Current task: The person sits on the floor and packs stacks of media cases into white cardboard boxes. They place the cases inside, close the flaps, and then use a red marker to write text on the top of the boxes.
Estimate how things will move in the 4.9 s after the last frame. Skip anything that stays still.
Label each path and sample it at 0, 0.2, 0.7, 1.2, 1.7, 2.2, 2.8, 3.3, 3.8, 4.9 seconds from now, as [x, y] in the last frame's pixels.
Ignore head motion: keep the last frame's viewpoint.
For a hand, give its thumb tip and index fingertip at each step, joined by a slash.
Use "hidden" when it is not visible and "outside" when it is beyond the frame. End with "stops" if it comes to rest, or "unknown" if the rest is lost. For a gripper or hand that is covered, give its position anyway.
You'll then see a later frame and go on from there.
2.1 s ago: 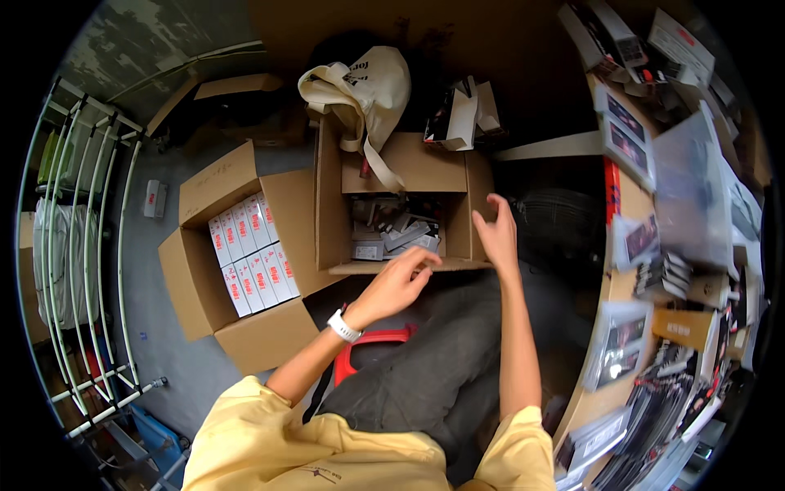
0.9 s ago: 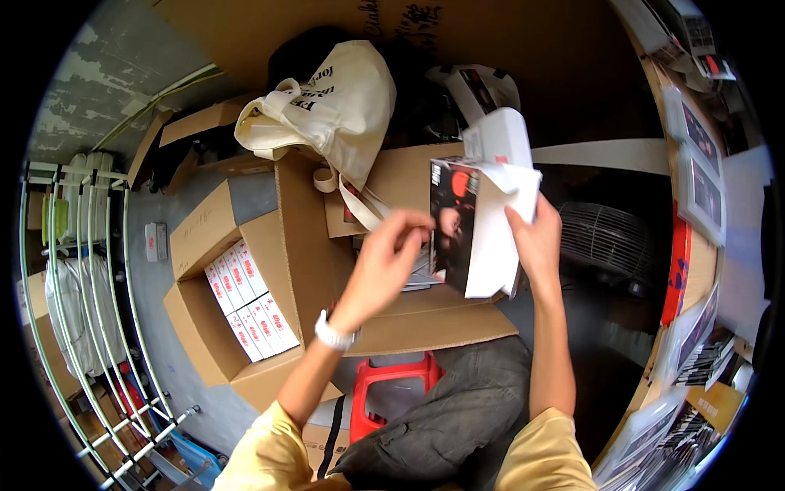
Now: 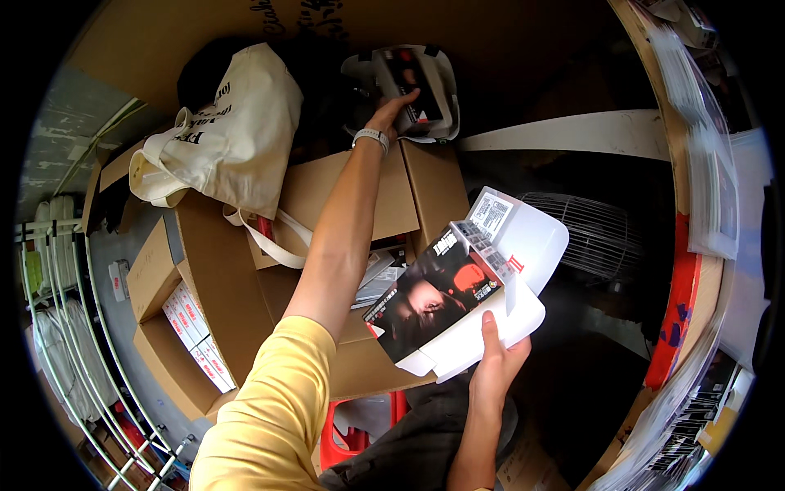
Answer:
black and white printed carton: [411, 86] [418, 90] [417, 90] [407, 61] [170, 102] outside outside hidden hidden outside
black and white printed carton: hidden hidden hidden [442, 67] [307, 47] outside outside outside outside outside
black and white printed carton: [444, 304] [435, 305] [433, 305] [437, 312] [436, 359] outside outside outside outside outside
white carton with red lettering: [521, 239] [515, 236] [514, 234] [521, 238] [528, 278] outside outside outside outside outside
left hand: [419, 93]/[414, 94] [431, 104]/[413, 93] [425, 107]/[409, 103] [427, 100]/[400, 83] [152, 161]/[176, 112] [187, 482]/[207, 451] outside outside outside outside
right hand: [489, 313]/[496, 304] [485, 317]/[496, 305] [484, 318]/[496, 305] [484, 321]/[498, 305] [488, 333]/[498, 314] outside outside outside outside outside

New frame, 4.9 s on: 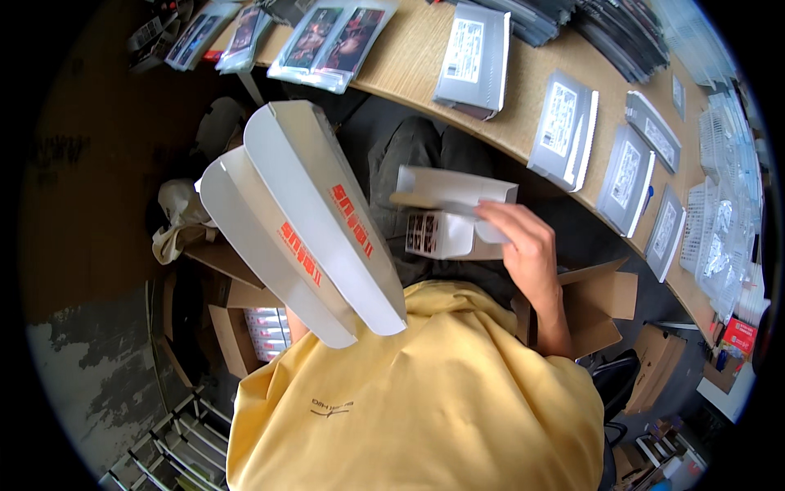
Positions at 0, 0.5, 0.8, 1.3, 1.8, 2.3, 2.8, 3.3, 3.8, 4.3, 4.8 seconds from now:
black and white printed carton: [267, 252] [255, 260] [260, 259] [395, 251] [317, 266] [406, 255] [471, 298] [457, 311] stops
black and white printed carton: [329, 215] [321, 225] [327, 224] [464, 187] [444, 270] [454, 252] [464, 235] stops
black and white printed carton: [451, 236] [442, 242] [438, 215] [450, 205] [460, 195] stops
white carton with red lettering: [451, 190] [467, 162] stops
stack of silver and black packets: [563, 129] [563, 129] [563, 129] [563, 129] [563, 129] [563, 129] [563, 129] [566, 126] [563, 119] [590, 143] [541, 134]
left hand: [339, 257]/[349, 216] [335, 268]/[344, 227] [331, 270]/[340, 229] [365, 297]/[377, 257] [315, 303]/[319, 227] [395, 302]/[381, 276] [431, 295]/[449, 286] [490, 247]/[499, 225] [537, 167]/[565, 124] [571, 166]/[565, 128] [503, 188]/[507, 151]
right hand: [510, 234]/[485, 213] [479, 221]/[466, 208] [456, 193]/[449, 169] [492, 277]/[499, 227] [493, 253]/[489, 237] [490, 301]/[497, 250] [512, 281]/[517, 266] [582, 135]/[602, 135] [577, 115]/[588, 119] [590, 146]/[607, 95] [558, 151]/[556, 116]

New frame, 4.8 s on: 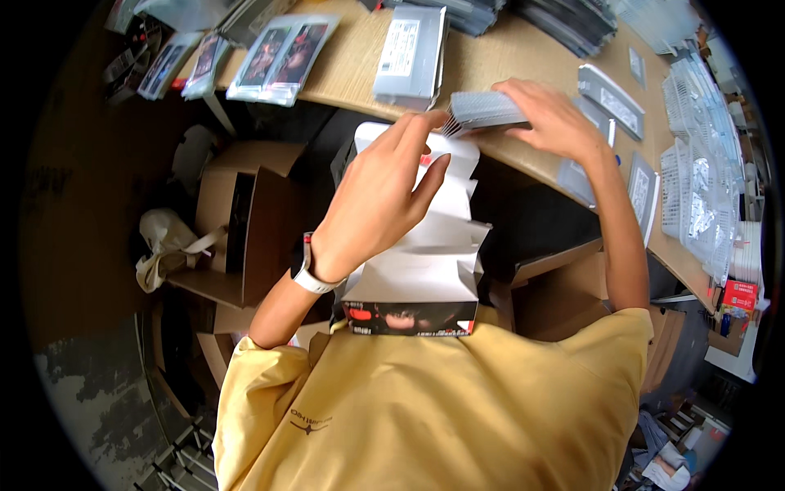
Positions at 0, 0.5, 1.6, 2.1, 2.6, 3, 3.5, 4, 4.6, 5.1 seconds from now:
black and white printed carton: [410, 298] [401, 291] [396, 318] [402, 318] [409, 312] [414, 306] [414, 307] [420, 311] [426, 305] [424, 303]
stack of silver and black packets: [488, 110] [466, 188] [393, 297] [399, 297] [400, 292] [410, 288] [413, 288] hidden hidden hidden
left hand: [442, 161]/[440, 123] [369, 271]/[353, 235] [350, 288]/[362, 262] [360, 289]/[370, 266] [366, 296]/[350, 255] [360, 305]/[359, 282] [367, 307]/[367, 291] [391, 300]/[391, 280] [390, 314]/[403, 296] [363, 250]/[363, 229]
right hand: [509, 125]/[500, 90] [444, 248]/[450, 218] [425, 317]/[410, 280] [410, 317]/[407, 285] [428, 331]/[417, 294] [464, 292]/[457, 270] [471, 276]/[466, 244] [464, 297]/[460, 280] [473, 322]/[461, 300] [501, 257]/[504, 243]

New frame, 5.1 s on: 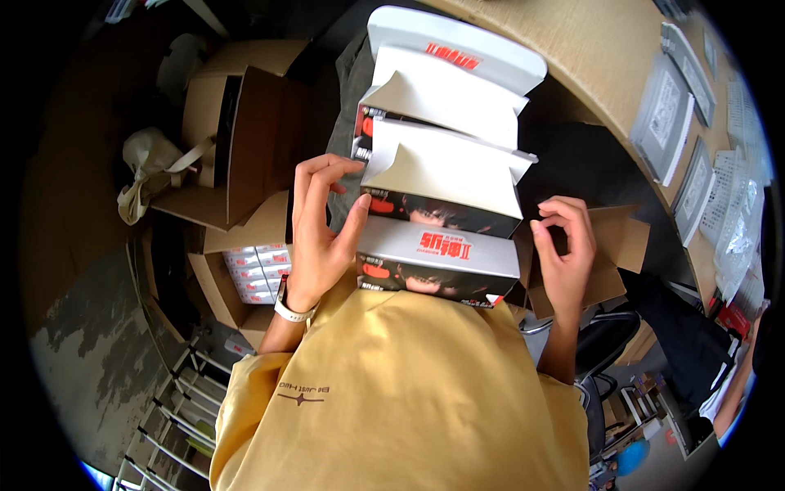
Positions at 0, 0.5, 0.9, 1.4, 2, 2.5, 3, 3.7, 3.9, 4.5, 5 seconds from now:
black and white printed carton: [443, 187] [443, 187] [443, 187] [443, 187] [442, 195] [442, 203] [434, 213] [428, 207] [428, 216] [429, 205] [427, 203]
stack of silver and black packets: [662, 117] [647, 109] [623, 91] [624, 81] [527, 114] [600, 116] [436, 159] [409, 186] [416, 188] [410, 189] [397, 201]
left hand: [354, 204]/[355, 177] [456, 187]/[487, 176] [544, 187]/[570, 177] [605, 108]/[595, 123] [542, 172]/[522, 82] [391, 187]/[421, 168] [365, 207]/[359, 192] [370, 213]/[361, 153] [367, 213]/[366, 150] [369, 214]/[374, 160] [376, 218]/[399, 180]
right hand: [534, 228]/[541, 212] [662, 120]/[679, 128] [629, 99]/[637, 95] [628, 101]/[638, 72] [633, 183]/[637, 117] [561, 168]/[595, 117] [474, 192]/[460, 129] [447, 219]/[438, 173] [433, 211]/[435, 165] [420, 230]/[417, 178] [429, 234]/[406, 195]

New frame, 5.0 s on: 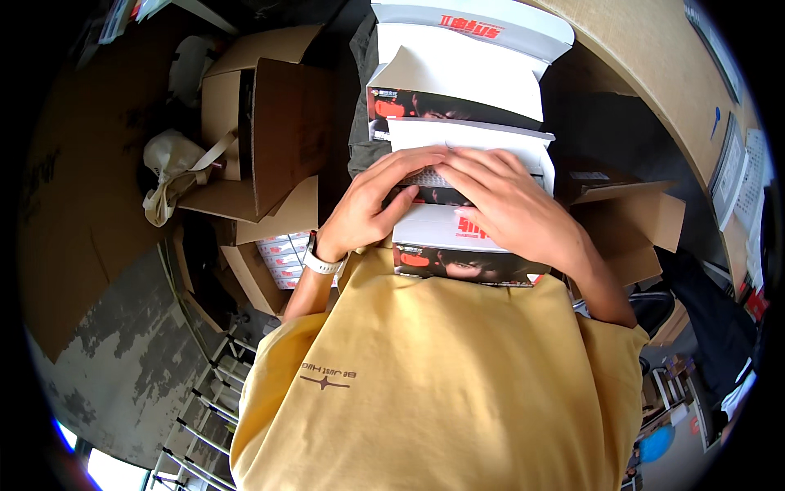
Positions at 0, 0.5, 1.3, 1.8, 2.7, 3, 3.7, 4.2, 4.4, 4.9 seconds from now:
stack of silver and black packets: [435, 178] [468, 178] hidden hidden hidden hidden hidden hidden hidden hidden
stack of silver and black packets: [729, 171] [729, 171] [729, 171] [729, 171] [729, 171] [729, 171] [724, 165] [719, 157] [734, 139] [542, 136]
left hand: [415, 196]/[437, 156] [407, 193]/[430, 170] [412, 179]/[419, 157] [409, 173]/[422, 156] [410, 175]/[422, 161] [414, 194]/[433, 175] [446, 157]/[472, 144] [461, 183]/[484, 169] [486, 184]/[509, 166] [516, 218]/[509, 100]
right hand: [469, 212]/[445, 172] [530, 203]/[530, 192] [533, 185]/[526, 166] [533, 183]/[526, 166] [533, 187]/[525, 170] [541, 212]/[527, 193] [730, 172]/[739, 179] [721, 154]/[725, 150] [717, 152]/[736, 140] [578, 167]/[635, 77]

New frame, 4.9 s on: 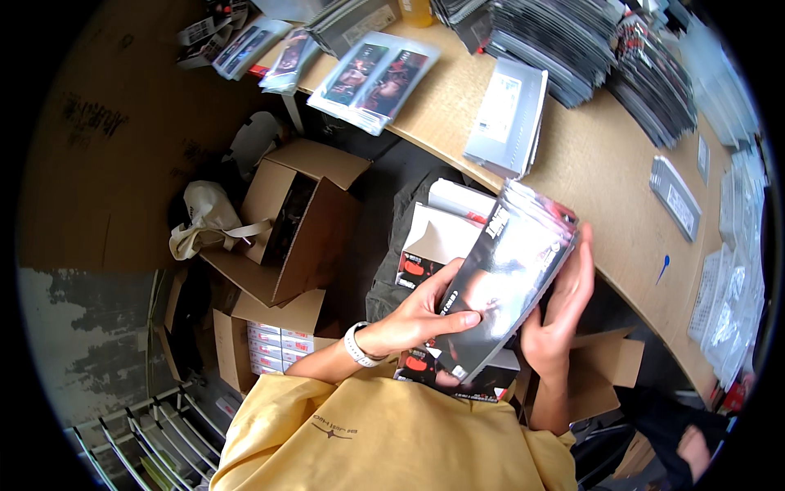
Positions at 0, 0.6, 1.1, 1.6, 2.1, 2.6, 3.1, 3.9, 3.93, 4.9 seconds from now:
black and white printed carton: [435, 248] [435, 248] [435, 248] [452, 276] [452, 277] [454, 275] [459, 276] [460, 272] [461, 272] [476, 267]
stack of silver and black packets: [505, 282] [639, 195] [619, 210] [444, 227] [442, 256] [443, 272] hidden hidden hidden hidden
left hand: [484, 319]/[492, 262] [603, 227]/[608, 158] [549, 242]/[566, 193] [413, 253]/[409, 222] [411, 269]/[417, 231] [422, 261]/[426, 237] [420, 260]/[429, 245] [419, 290]/[442, 262] [421, 284]/[443, 261] [427, 275]/[451, 252]
right hand: [521, 298]/[556, 250] [611, 223]/[624, 201] [603, 220]/[606, 217] [456, 260]/[479, 224] [464, 287]/[475, 252] [459, 295]/[458, 267] [495, 301]/[487, 296] [498, 298]/[491, 276] [498, 300]/[490, 277] [502, 306]/[498, 281]

